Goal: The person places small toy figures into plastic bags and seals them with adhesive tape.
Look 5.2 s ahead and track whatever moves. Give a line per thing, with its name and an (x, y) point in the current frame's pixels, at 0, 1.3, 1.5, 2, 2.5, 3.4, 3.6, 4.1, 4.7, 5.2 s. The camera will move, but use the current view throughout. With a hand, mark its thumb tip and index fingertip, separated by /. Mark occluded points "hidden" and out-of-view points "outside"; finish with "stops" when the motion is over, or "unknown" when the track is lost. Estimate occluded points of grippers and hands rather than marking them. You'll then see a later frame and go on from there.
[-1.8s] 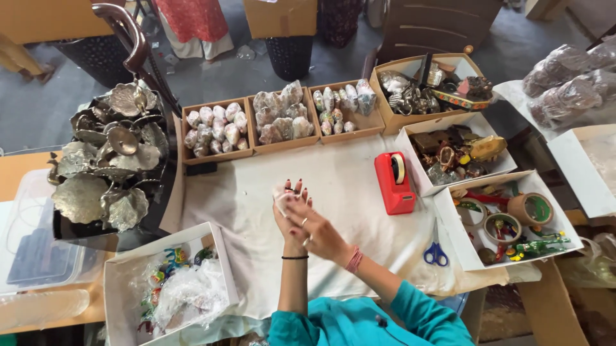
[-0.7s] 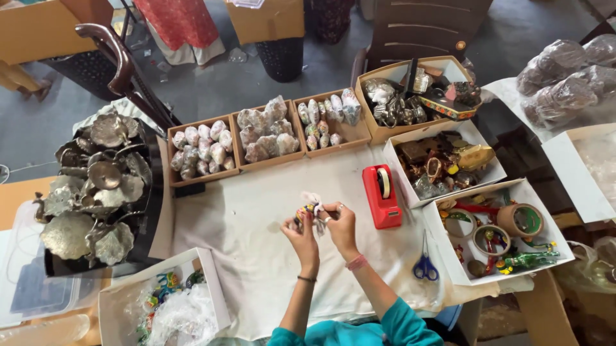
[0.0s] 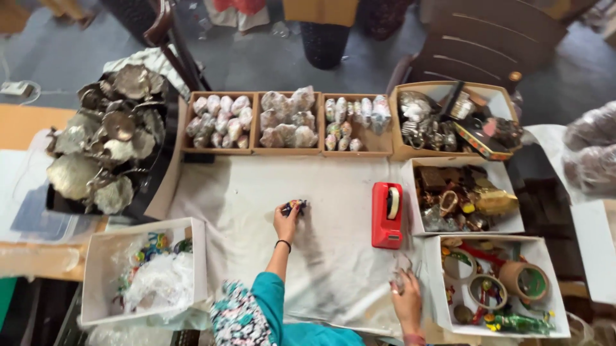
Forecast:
clear bubble wrap sheet: (162, 281) (162, 281) (162, 281) (156, 271) (198, 254) (163, 265) (156, 273) (219, 286) (289, 236) (302, 256)
left hand: (296, 207)/(286, 205) (121, 303)/(86, 314) (107, 286)/(85, 284) (120, 266)/(106, 258) (179, 288)/(168, 275) (103, 307)/(102, 306) (132, 293)/(119, 291) (169, 262)/(160, 253) (179, 273)/(158, 259) (275, 266)/(274, 258)
right hand: (391, 282)/(400, 268) (287, 308)/(284, 298) (283, 295)/(281, 285) (264, 292)/(264, 283) (229, 246)/(220, 236) (169, 284)/(153, 269) (170, 295)/(154, 273) (235, 276)/(233, 274) (313, 248)/(313, 246) (311, 250)/(309, 253)

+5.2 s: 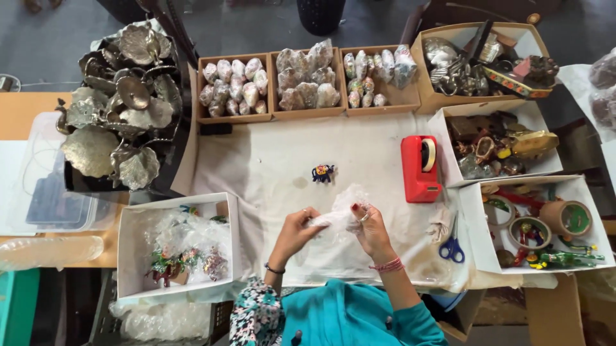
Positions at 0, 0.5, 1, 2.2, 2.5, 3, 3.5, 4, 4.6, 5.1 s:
small blue painted elephant figurine: (323, 173) (323, 173) (323, 173) (323, 173) (323, 173) (323, 173) (323, 173) (333, 153) (356, 182) (355, 187)
clear bubble wrap sheet: (343, 213) (325, 201) (320, 210) (323, 203) (321, 205) (321, 200) stops
left hand: (324, 223)/(320, 216) (280, 198)/(277, 195) (283, 211)/(272, 202) (303, 230)/(295, 236) (298, 238)/(300, 241) (309, 219)/(308, 205) (334, 219)/(320, 193) (332, 216)/(318, 189) (324, 215)/(308, 193) (298, 176)/(290, 181)
right hand: (358, 204)/(356, 207) (364, 196)/(358, 198) (355, 202)/(357, 206) (328, 213)/(327, 193) (328, 213)/(327, 193) (325, 216)/(327, 192) (342, 187)/(347, 173) (329, 157)/(332, 148) (352, 180)/(363, 170) (346, 159)/(352, 159)

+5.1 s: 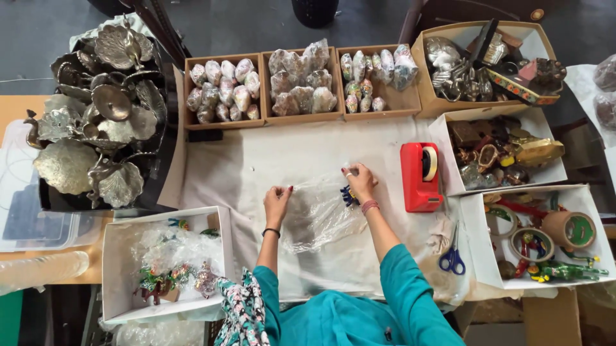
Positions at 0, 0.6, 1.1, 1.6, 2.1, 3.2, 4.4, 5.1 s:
left hand: (292, 188)/(284, 194) (270, 177)/(267, 183) (310, 197)/(309, 181) (316, 203)/(308, 184) (336, 226)/(325, 205) (334, 229)/(325, 206) (354, 230)/(333, 204) (359, 218)/(326, 200)
right hand: (342, 171)/(348, 171) (349, 168)/(355, 170) (326, 187)/(336, 170) (365, 251)/(368, 237) (363, 229)/(369, 231) (382, 250)/(383, 247) (349, 216)/(361, 195) (342, 205)/(348, 184)

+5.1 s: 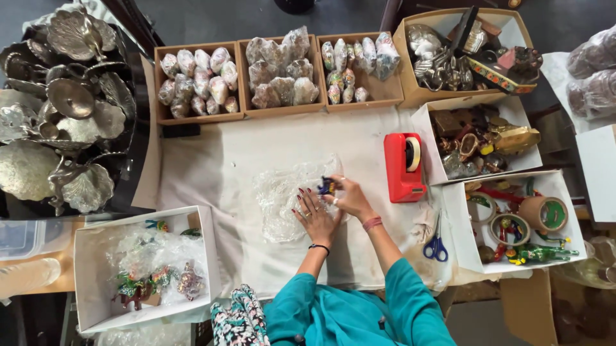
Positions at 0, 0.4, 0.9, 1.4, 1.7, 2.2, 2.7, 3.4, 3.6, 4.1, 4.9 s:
small blue painted elephant figurine: (328, 186) (329, 168) (333, 173) stops
blue-handled scissors: (436, 242) (436, 242) (436, 242) (448, 238) (443, 241) (451, 255) (342, 244) (328, 243) (326, 244) (327, 243) (327, 235)
clear bubble wrap sheet: (298, 200) (298, 200) (298, 200) (298, 200) (298, 200) (298, 200) (312, 186) stops
left hand: (343, 207)/(310, 190) (344, 208)/(312, 188) (321, 195)/(300, 175) (301, 199)/(272, 187) (295, 216)/(267, 217) (307, 216)/(311, 215) (309, 218)/(309, 215) (310, 221)/(308, 219) (310, 221)/(308, 219) (314, 218)/(309, 217) (315, 217)/(309, 213)
right hand: (326, 195)/(332, 174) (327, 180)/(331, 155) (332, 192)/(344, 163) (432, 244)/(442, 242) (440, 252)/(453, 253) (447, 264)/(441, 254) (349, 254)/(343, 247) (328, 245)/(325, 246) (328, 247)/(325, 248) (326, 248)/(325, 248) (332, 243)/(327, 242)

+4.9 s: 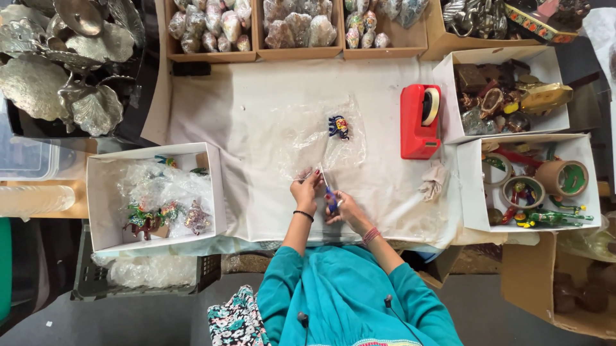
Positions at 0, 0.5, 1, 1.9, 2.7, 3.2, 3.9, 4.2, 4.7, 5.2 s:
blue-handled scissors: (328, 190) (331, 186) (329, 183) (327, 177) (325, 167) (326, 162) (323, 158) (322, 157) (324, 151) (322, 147)
right hand: (332, 198)/(327, 197) (334, 189)/(328, 189) (331, 194)/(327, 191) (329, 180)/(324, 183) (327, 171)/(323, 173) (324, 163)/(324, 173) (324, 162)/(318, 167) (318, 160)/(318, 164) (321, 151)/(324, 163) (318, 145)/(322, 157)

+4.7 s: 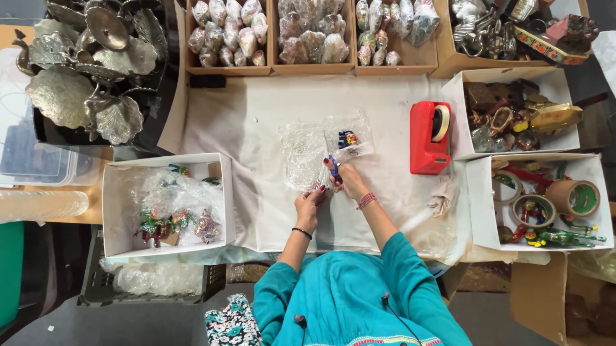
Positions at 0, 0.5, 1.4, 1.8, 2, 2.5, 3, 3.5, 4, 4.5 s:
blue-handled scissors: (331, 161) (329, 158) (326, 147) (326, 144) (325, 143) (325, 141) (326, 140) (327, 144) (352, 200) (425, 217)
clear bubble wrap sheet: (325, 151) (324, 151) (319, 151) (318, 150) (318, 150) (318, 149) (319, 153) (349, 148) stops
clear bubble wrap offcut: hidden hidden hidden hidden hidden hidden hidden (303, 173) (298, 194) (222, 203)
left hand: (322, 188)/(320, 186) (321, 189)/(319, 184) (319, 192)/(318, 188) (319, 192)/(317, 187) (319, 193)/(317, 188) (318, 194)/(316, 188) (318, 198)/(316, 191) (317, 206)/(315, 200) (277, 223)/(279, 222) (240, 221)/(243, 214)
right hand: (328, 162)/(331, 173) (325, 156)/(329, 168) (321, 146)/(329, 158) (321, 142)/(326, 156) (320, 141)/(326, 154) (320, 137)/(328, 152) (320, 136)/(327, 151) (321, 144)/(330, 156) (356, 211)/(356, 204) (411, 221)/(427, 217)

